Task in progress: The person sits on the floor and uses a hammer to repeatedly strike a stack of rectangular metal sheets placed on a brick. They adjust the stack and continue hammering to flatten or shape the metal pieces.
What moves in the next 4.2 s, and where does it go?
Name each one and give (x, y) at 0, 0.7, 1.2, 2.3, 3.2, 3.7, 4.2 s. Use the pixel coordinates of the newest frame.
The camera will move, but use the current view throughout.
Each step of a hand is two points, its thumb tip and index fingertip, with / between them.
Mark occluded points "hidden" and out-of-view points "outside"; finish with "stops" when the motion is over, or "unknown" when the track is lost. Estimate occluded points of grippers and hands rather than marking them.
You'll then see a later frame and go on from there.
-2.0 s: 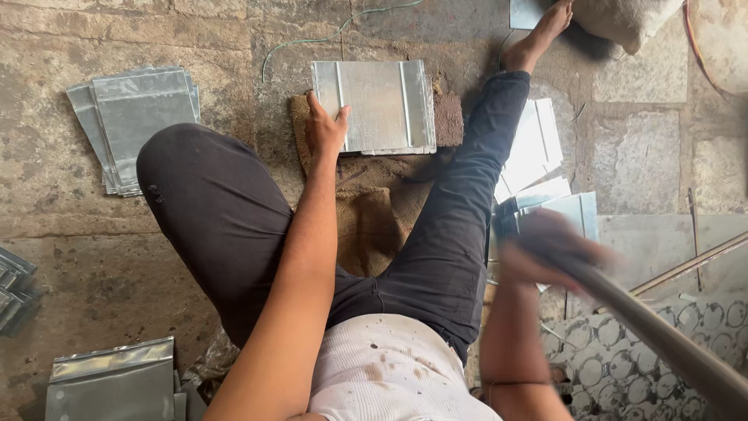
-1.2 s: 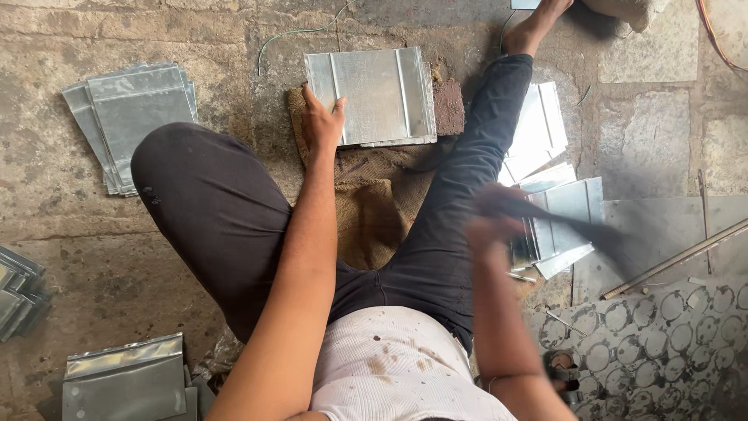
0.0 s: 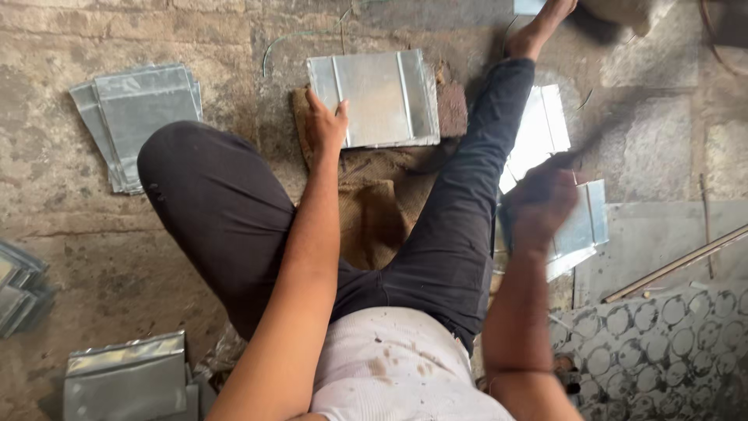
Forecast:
ball-peen hammer: (602, 131) (525, 97) (453, 141) (562, 92) (695, 215) (480, 94) (454, 115)
right hand: (573, 168)/(563, 156) (502, 177)/(493, 175) (443, 198)/(449, 186) (539, 164)/(532, 156) (628, 205)/(620, 173) (478, 159)/(477, 161) (447, 171)/(452, 166)

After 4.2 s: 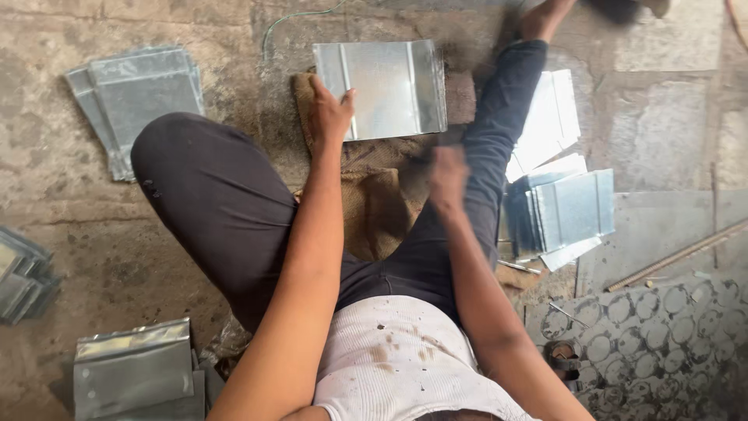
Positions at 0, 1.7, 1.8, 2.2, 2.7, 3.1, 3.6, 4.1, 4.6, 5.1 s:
ball-peen hammer: (458, 96) (460, 95) (627, 101) (486, 105) (733, 185) (434, 97) (643, 186) (449, 76) (460, 121) (464, 109)
ridged rectangular metal sheet: (376, 90) (376, 107) (376, 102) (378, 105) (375, 109) (374, 113) (376, 111) (373, 106) (353, 70) (357, 62)
left hand: (349, 91)/(308, 74) (346, 104)/(312, 89) (348, 103)/(314, 90) (348, 105)/(313, 91) (349, 105)/(313, 91) (347, 106)/(308, 90) (349, 110)/(311, 95) (348, 107)/(312, 92) (325, 73)/(286, 63) (330, 55)/(287, 40)
right hand: (449, 156)/(455, 150) (461, 145)/(451, 159) (577, 145)/(580, 119) (456, 135)/(453, 125) (681, 204)/(684, 151) (441, 131)/(435, 146) (561, 161)/(552, 134) (441, 122)/(432, 135) (452, 164)/(446, 164) (464, 143)/(489, 110)

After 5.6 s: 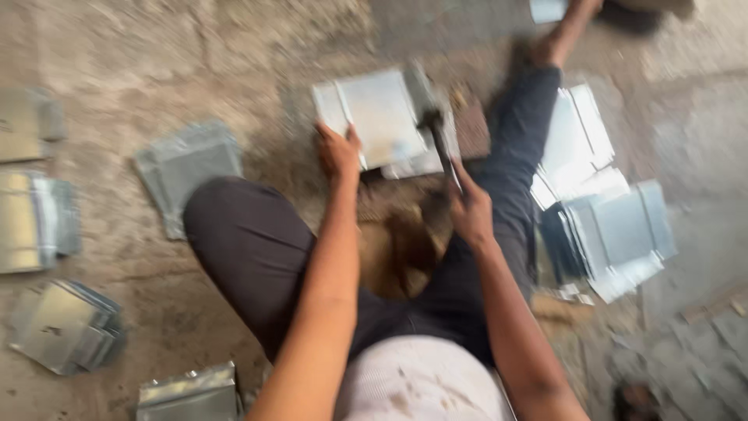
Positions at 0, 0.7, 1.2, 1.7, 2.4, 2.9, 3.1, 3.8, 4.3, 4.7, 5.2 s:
ball-peen hammer: (444, 156) (438, 175) (450, 190) (449, 187) (450, 188) (463, 173) (441, 174) (438, 173) (416, 175) (421, 169) (456, 162)
ridged rectangular metal sheet: (373, 119) (362, 108) (352, 106) (374, 113) (371, 110) (365, 107) (368, 108) (378, 104) (382, 104) (378, 105) (378, 109)
left hand: (350, 120)/(312, 113) (335, 116)/(302, 113) (309, 112)/(300, 112) (365, 176)/(357, 184) (347, 131)/(333, 130) (351, 134)/(335, 138) (354, 130)/(338, 134) (360, 127)/(350, 128) (362, 128)/(348, 123) (363, 131)/(349, 127) (362, 137)/(349, 135)
right hand: (449, 171)/(453, 145) (441, 207)/(446, 181) (441, 204)/(454, 181) (438, 206)/(453, 181) (436, 214)/(457, 179) (444, 214)/(469, 186) (436, 214)/(444, 180) (439, 211)/(442, 184) (429, 206)/(429, 177) (432, 206)/(436, 180) (454, 209)/(461, 180)

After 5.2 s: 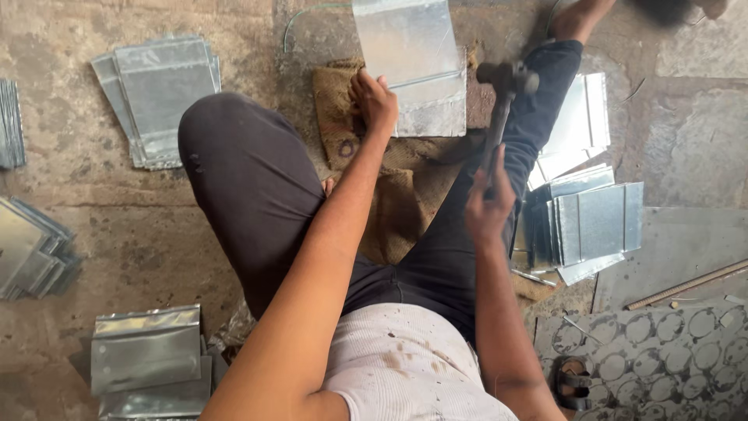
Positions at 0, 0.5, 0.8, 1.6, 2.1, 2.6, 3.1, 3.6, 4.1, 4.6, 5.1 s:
ball-peen hammer: (496, 126) (469, 134) (475, 146) (426, 143) (452, 130) (468, 128) (465, 132) (495, 119) (466, 116) (668, 263) outside
ridged rectangular metal sheet: (408, 49) (406, 42) (416, 45) (401, 48) (391, 26) (406, 29) (402, 47) (405, 37) (409, 26) (408, 37) (409, 34)
left hand: (384, 77)/(370, 72) (383, 82)/(365, 71) (398, 38)/(362, 30) (375, 49)/(342, 43) (372, 42)/(330, 32) (369, 46)/(324, 20) (378, 37)/outside (369, 33)/(343, 23) (375, 36)/(340, 13) (370, 42)/(340, 18) (371, 42)/(341, 18)
right hand: (479, 176)/(497, 147) (459, 170)/(475, 145) (466, 168)/(464, 168) (435, 163)/(431, 183) (442, 154)/(436, 160) (446, 159)/(471, 139) (457, 153)/(448, 164) (475, 149)/(471, 157) (466, 148)/(456, 165) (585, 215)/(571, 180) (660, 194)/(649, 176)

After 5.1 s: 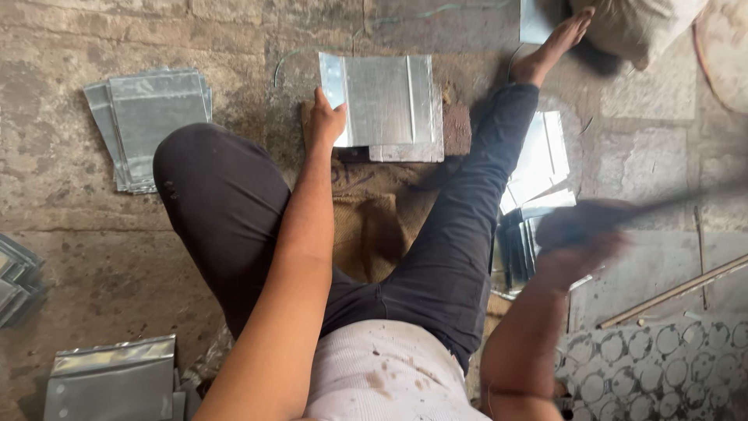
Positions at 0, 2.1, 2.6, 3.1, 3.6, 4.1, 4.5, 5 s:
ball-peen hammer: (666, 203) (437, 173) (626, 297) (590, 151) (438, 170) (567, 250) (452, 152) (519, 191)
ridged rectangular metal sheet: (376, 99) (376, 120) (375, 120) (375, 123) (371, 127) (372, 127) (373, 124) (379, 126)
left hand: (343, 106)/(315, 87) (340, 119)/(316, 97) (347, 123)/(315, 104) (343, 128)/(317, 108) (340, 128)/(313, 108) (341, 131)/(314, 112) (340, 128)/(313, 109) (345, 131)/(319, 113)
right hand: (599, 228)/(588, 213) (443, 209)/(438, 217) (536, 254)/(522, 234) (537, 227)/(534, 216) (438, 203)/(428, 214) (507, 228)/(495, 212) (455, 198)/(443, 207) (487, 212)/(473, 209)

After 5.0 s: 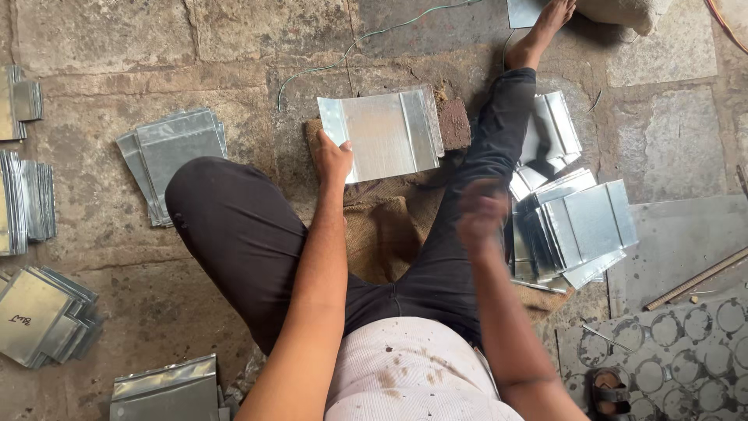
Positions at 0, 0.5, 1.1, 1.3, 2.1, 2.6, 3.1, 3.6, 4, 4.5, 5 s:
ball-peen hammer: (514, 175) (660, 161) (474, 116) (690, 187) (672, 151) (457, 120) (473, 146) (666, 139) (442, 142) (541, 137) (604, 68)
ridged rectangular metal sheet: (378, 136) (376, 138) (378, 138) (378, 140) (378, 140) (378, 141) (380, 140) (381, 142) (381, 151) (382, 142) (383, 143)
right hand: (485, 201)/(473, 201) (588, 200)/(557, 178) (474, 172)/(465, 187) (618, 201)/(594, 167) (622, 182)/(597, 149) (462, 165)/(457, 178) (446, 190)/(451, 178) (611, 173)/(583, 136) (445, 172)/(442, 185) (484, 157)/(475, 145) (579, 124)/(536, 117)

